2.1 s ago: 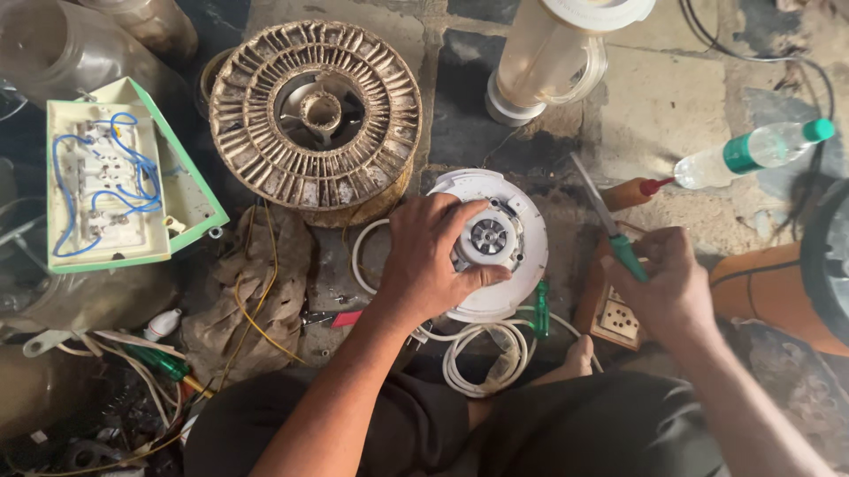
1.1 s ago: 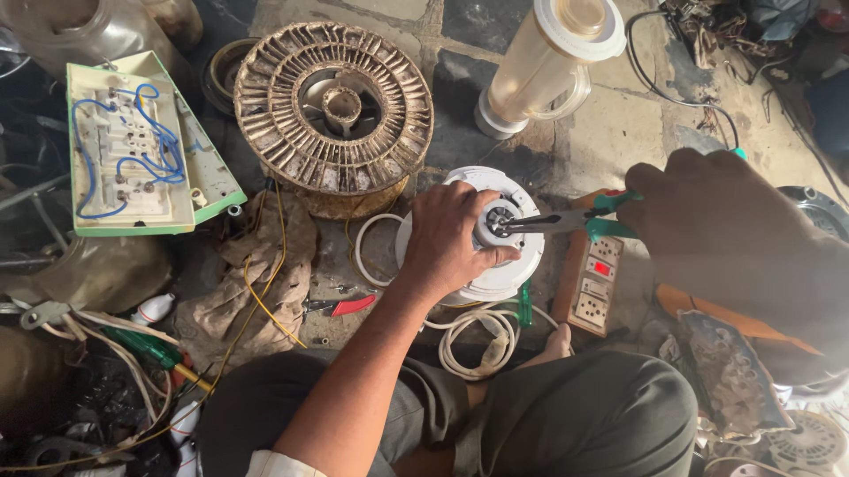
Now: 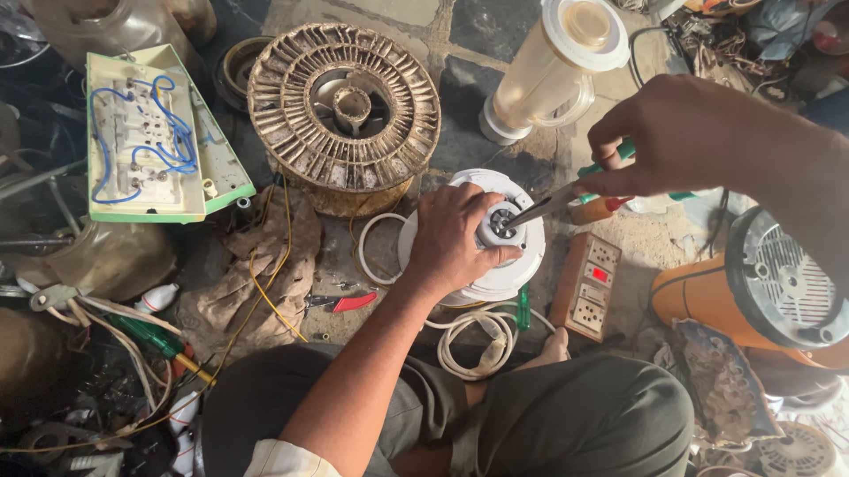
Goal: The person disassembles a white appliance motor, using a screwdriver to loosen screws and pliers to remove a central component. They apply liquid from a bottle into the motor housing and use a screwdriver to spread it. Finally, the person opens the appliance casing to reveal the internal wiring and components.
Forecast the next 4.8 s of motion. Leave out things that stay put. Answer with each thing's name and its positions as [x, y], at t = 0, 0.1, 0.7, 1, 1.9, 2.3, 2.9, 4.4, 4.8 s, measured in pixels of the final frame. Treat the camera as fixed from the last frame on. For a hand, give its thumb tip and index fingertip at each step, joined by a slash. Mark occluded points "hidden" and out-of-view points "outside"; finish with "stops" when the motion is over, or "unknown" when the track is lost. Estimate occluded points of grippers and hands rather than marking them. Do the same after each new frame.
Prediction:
green-handled long-nose pliers: [574, 191] [573, 190] [578, 189] [578, 190] [579, 201] [563, 220] [569, 214] [567, 220] [653, 212]
small black toothed coupler: [504, 223] [504, 223] [504, 222] [504, 223] [513, 224] [510, 223] [507, 222] [473, 203] [553, 202]
right hand: [592, 194]/[631, 171] [590, 190]/[627, 166] [593, 184]/[622, 166] [598, 178]/[614, 163] [604, 219]/[624, 179] [622, 226]/[604, 204] [635, 221]/[617, 210] [655, 233]/[630, 211] [739, 243]/[704, 214]

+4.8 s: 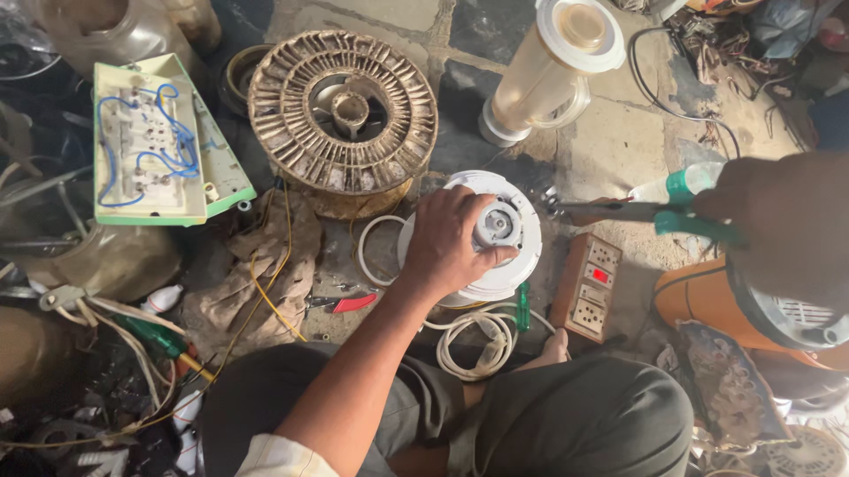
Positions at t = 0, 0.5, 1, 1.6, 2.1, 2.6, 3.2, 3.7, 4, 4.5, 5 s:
green-handled long-nose pliers: [650, 212] [600, 226] [664, 214] [643, 329] [639, 338] [631, 349] stops
small black toothed coupler: [549, 203] [510, 212] [489, 206] [489, 212] [352, 176] [344, 168] [351, 168] stops
left hand: [515, 255]/[493, 194] [528, 251]/[512, 177] [501, 226]/[495, 178] [503, 222]/[501, 186] [374, 179]/[354, 151] [361, 176]/[341, 147] [514, 267]/[497, 203] [508, 270]/[499, 209] stops
right hand: [736, 242]/[701, 214] [706, 260]/[669, 227] [726, 260]/[710, 209] [641, 367]/[646, 347] [640, 370]/[644, 356] [634, 381]/[639, 364] [631, 373]/[635, 357] [628, 373]/[634, 357] [627, 368]/[635, 355] [631, 373]/[638, 360] [631, 377]/[634, 363]

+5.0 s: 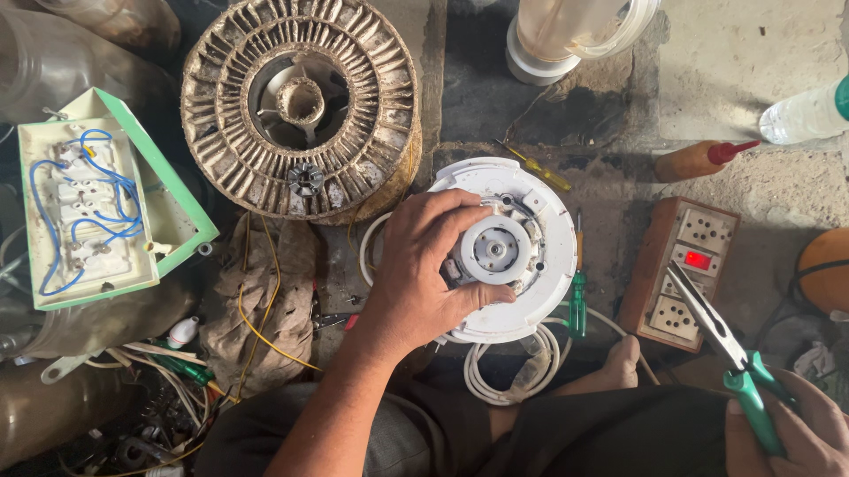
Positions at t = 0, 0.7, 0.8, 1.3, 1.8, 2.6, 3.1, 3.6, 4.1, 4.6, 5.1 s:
green-handled long-nose pliers: [740, 363] [748, 367] [724, 361] [634, 292] [626, 269] [596, 212] [601, 221] [680, 221] [625, 261] [639, 210] [641, 243]
left hand: [515, 307]/[488, 213] [516, 300]/[485, 211] [515, 301]/[485, 214] [513, 300]/[485, 211] [511, 302]/[489, 216] [512, 295]/[498, 213] [516, 297]/[500, 214] [512, 299]/[477, 218] [511, 297]/[475, 219] [521, 299]/[469, 219] [519, 293]/[481, 218]
right hand: [744, 402]/[752, 384] [745, 409]/[751, 387] [730, 414]/[726, 380] [659, 365]/[666, 338] [685, 339]/[658, 299] [779, 179]/[707, 148] [779, 213]/[763, 187] [804, 283]/[758, 232] [696, 348]/[675, 317] [771, 240]/[735, 245] [720, 291]/[694, 279]

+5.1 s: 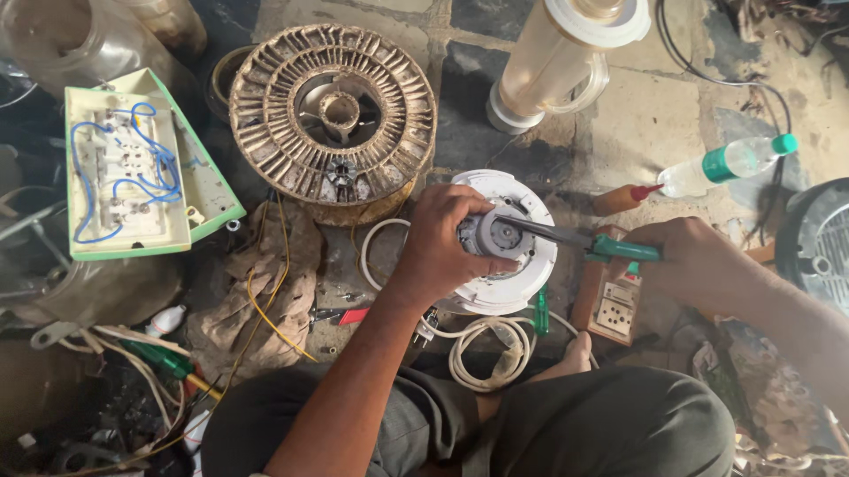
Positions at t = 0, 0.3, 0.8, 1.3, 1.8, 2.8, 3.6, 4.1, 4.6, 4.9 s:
green-handled long-nose pliers: [586, 242] [588, 252] [590, 271] [606, 266] [588, 260] [625, 275] [590, 234] [593, 231] [545, 290] [534, 316]
right hand: [639, 271]/[621, 266] [619, 299]/[605, 278] [602, 300]/[597, 297] [633, 296]/[607, 288] [636, 304]/[602, 289] [675, 342]/[636, 311] [587, 312]/[579, 299] [584, 301]/[577, 290] [541, 312]/[551, 301] [599, 207]/[634, 199]

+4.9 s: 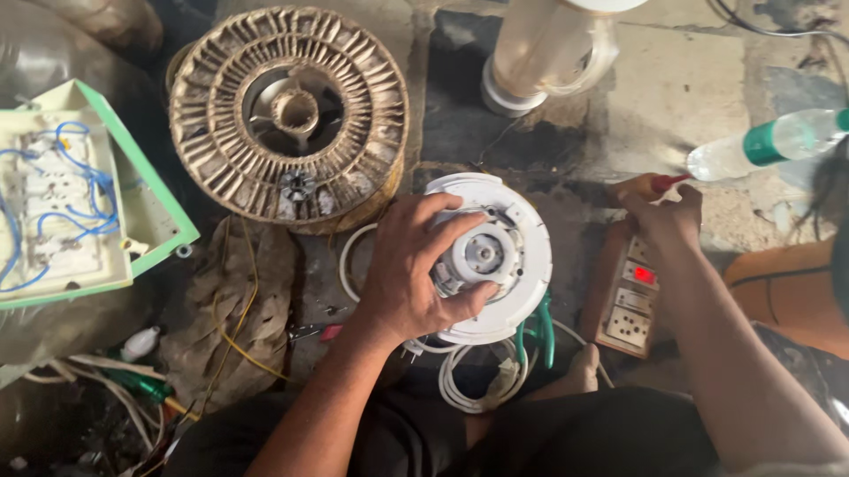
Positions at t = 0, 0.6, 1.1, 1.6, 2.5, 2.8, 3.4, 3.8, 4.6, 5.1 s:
oil bottle with red nozzle: [645, 189] [680, 124] [580, 206] [578, 206] [573, 205] [551, 209] [645, 163] [633, 182] [624, 188] [624, 188]
left hand: [492, 289]/[479, 216] [503, 289]/[474, 219] [497, 292]/[471, 221] [494, 294]/[472, 219] [495, 295]/[472, 218] [495, 295]/[472, 219] [497, 293]/[461, 228] [498, 300]/[468, 211] [492, 286]/[472, 216] [502, 286]/[466, 217]
right hand: [627, 195]/[672, 184] [649, 139]/[683, 115] [604, 193]/[592, 179] [614, 196]/[590, 181] [617, 196]/[590, 181] [576, 193]/[558, 174] [615, 170]/[653, 155] [607, 192]/[652, 175] [687, 198]/[740, 140] [685, 162]/[733, 121]

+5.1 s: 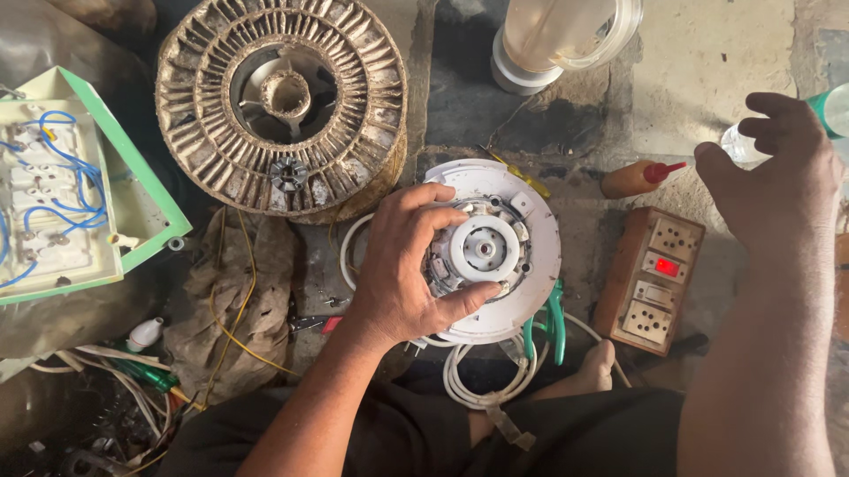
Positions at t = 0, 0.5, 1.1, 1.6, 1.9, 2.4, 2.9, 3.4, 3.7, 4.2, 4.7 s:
white appliance motor assembly: [483, 250] [484, 250] [482, 260] [480, 264] [475, 266] [473, 267] [469, 267] [467, 270] [467, 269] [475, 267] [483, 266]
yellow screwdriver: [523, 176] [523, 176] [741, 162] [544, 273] [532, 289] [489, 274] [513, 288] [485, 254] [491, 265] [532, 270] [545, 277]
left hand: [500, 291]/[461, 218] [500, 289]/[466, 214] [502, 298]/[475, 218] [500, 300]/[479, 224] [499, 298]/[473, 227] [498, 300]/[474, 227] [500, 301]/[465, 230] [498, 303]/[463, 232] [498, 302]/[463, 230] [498, 299]/[469, 231] [500, 296]/[472, 230]
right hand: [704, 155]/[760, 110] [537, 191]/[548, 162] [756, 157]/[758, 156] [555, 247]/[551, 223] [570, 257]/[556, 234] [512, 241]/[519, 216] [560, 209]/[561, 200] [517, 207]/[525, 195] [540, 203]/[547, 196] [609, 201]/[592, 199] [609, 249]/[594, 234]

